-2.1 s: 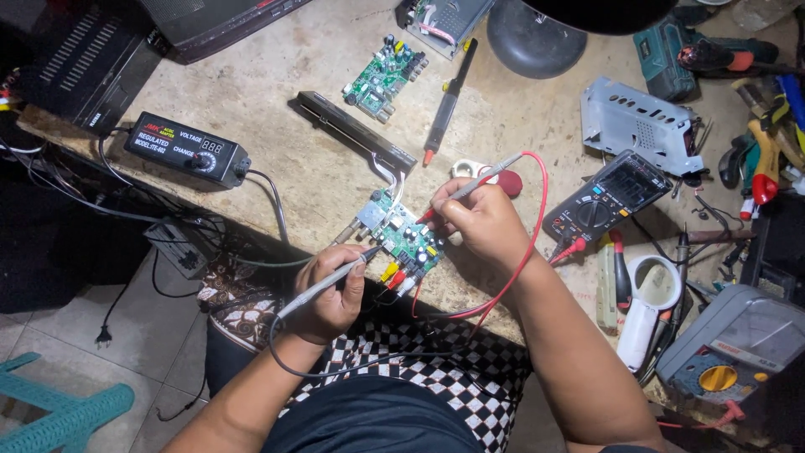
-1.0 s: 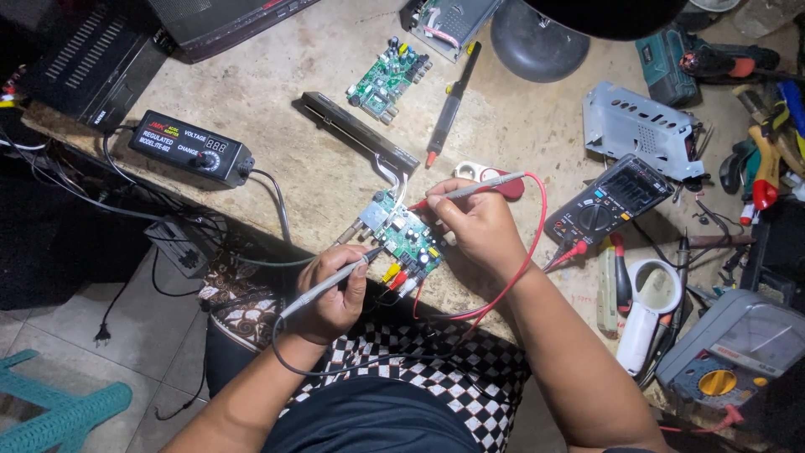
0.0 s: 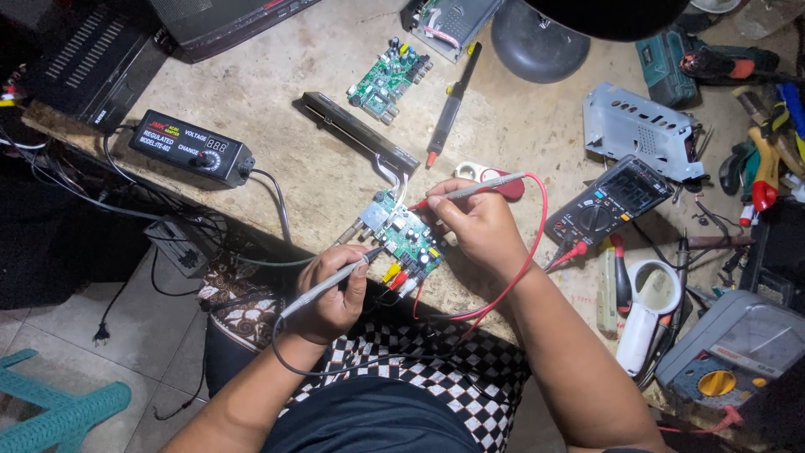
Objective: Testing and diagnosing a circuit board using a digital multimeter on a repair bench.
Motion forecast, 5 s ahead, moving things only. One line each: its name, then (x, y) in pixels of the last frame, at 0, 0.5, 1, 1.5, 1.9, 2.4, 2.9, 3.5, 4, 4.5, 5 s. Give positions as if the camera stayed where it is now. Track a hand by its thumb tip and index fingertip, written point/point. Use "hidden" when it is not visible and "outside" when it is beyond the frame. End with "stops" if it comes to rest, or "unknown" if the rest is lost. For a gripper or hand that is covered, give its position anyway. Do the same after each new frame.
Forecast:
red-tipped multimeter probe: (467, 191) (466, 191) (466, 190) (467, 191) (474, 192) (473, 196) (472, 196) (470, 197) (470, 197) (472, 196) (507, 184)
right hand: (428, 204)/(424, 200) (430, 204)/(426, 199) (427, 205)/(424, 199) (427, 205)/(424, 199) (437, 206)/(433, 204) (436, 215)/(432, 212) (435, 214)/(431, 211) (436, 215)/(430, 211) (437, 214)/(431, 211) (435, 215)/(430, 212) (460, 184)/(453, 175)

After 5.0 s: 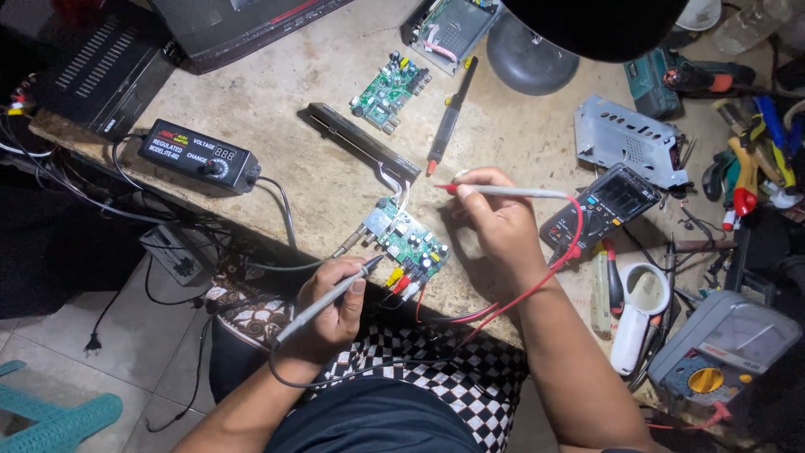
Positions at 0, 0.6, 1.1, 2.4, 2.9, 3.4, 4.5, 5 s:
red-tipped multimeter probe: (506, 191) (460, 294) (438, 302) (419, 304) stops
black-tipped multimeter probe: (328, 297) (351, 245) (360, 244) (383, 219) (384, 183) (360, 191) (363, 224) (360, 230)
green circuit board with RCA plugs: (407, 240) (398, 242) (394, 252) (392, 256) stops
long black front panel: (364, 142) (364, 142) (364, 142) (364, 142) (384, 164) (349, 172) (343, 175) (343, 175)
left hand: (362, 279)/(363, 267) (371, 236)/(360, 202) (356, 241)/(361, 212) (402, 214)/(392, 191) (367, 172)/(396, 150) (336, 165)/(370, 156) (392, 230)/(366, 193) (368, 221)/(362, 207)
right hand: (461, 191)/(454, 182) (420, 310)/(433, 260) (402, 304)/(422, 272) (378, 304)/(408, 277) (376, 306)/(407, 278) (376, 306)/(407, 277) (378, 305)/(407, 278) (373, 311)/(403, 279)

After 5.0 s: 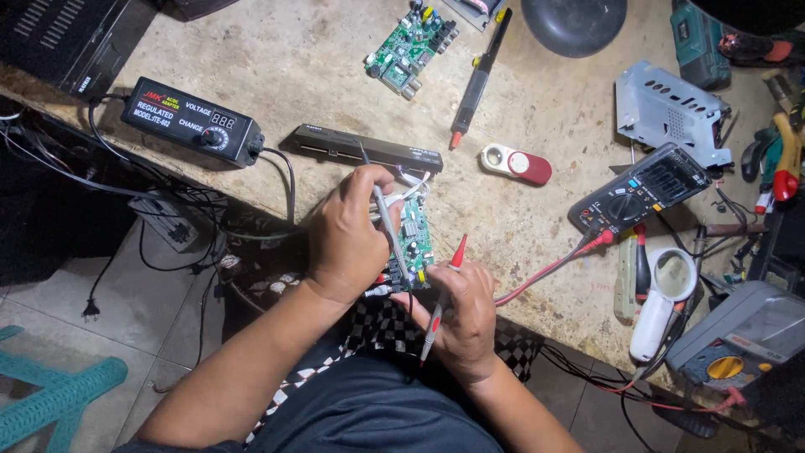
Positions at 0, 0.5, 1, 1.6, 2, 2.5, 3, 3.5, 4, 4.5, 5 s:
red-tipped multimeter probe: (444, 298) (491, 284) (501, 219) (482, 227) (480, 228) (467, 227) (460, 222) (513, 256) (530, 200) stops
black-tipped multimeter probe: (384, 214) (317, 247) (324, 249) (324, 246) (327, 245) (324, 245) (318, 245) (302, 273) (227, 358) hidden hidden
red and white pocket magnifier: (516, 164) (516, 164) (516, 164) (516, 164) (516, 164) (516, 164) (516, 164) (516, 164) (519, 163) (519, 150) (477, 211)
left hand: (391, 203)/(387, 189) (362, 217)/(364, 184) (362, 240)/(362, 230) (363, 239)/(363, 231) (365, 239)/(363, 231) (363, 236)/(364, 228) (357, 243)/(359, 237) (341, 254)/(342, 232) (236, 372)/(245, 347) (339, 256)/(326, 218) (370, 225)/(372, 199)
right hand: (397, 300)/(432, 269) (473, 270)/(463, 240) (476, 204)/(472, 192) (446, 212)/(444, 207) (442, 213)/(441, 206) (428, 216)/(430, 206) (436, 214)/(436, 209) (494, 236)/(499, 213) (513, 198)/(533, 147) (492, 165)/(504, 131) (464, 225)/(472, 192)

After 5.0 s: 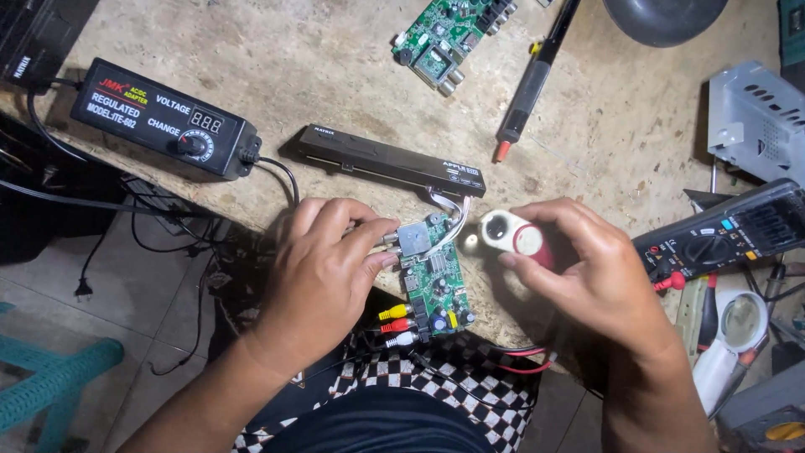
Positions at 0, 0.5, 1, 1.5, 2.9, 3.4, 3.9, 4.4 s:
red and white pocket magnifier: (518, 239) (478, 262) (481, 262) stops
right hand: (506, 263)/(518, 221) (470, 285)/(477, 244) (472, 288)/(481, 245) stops

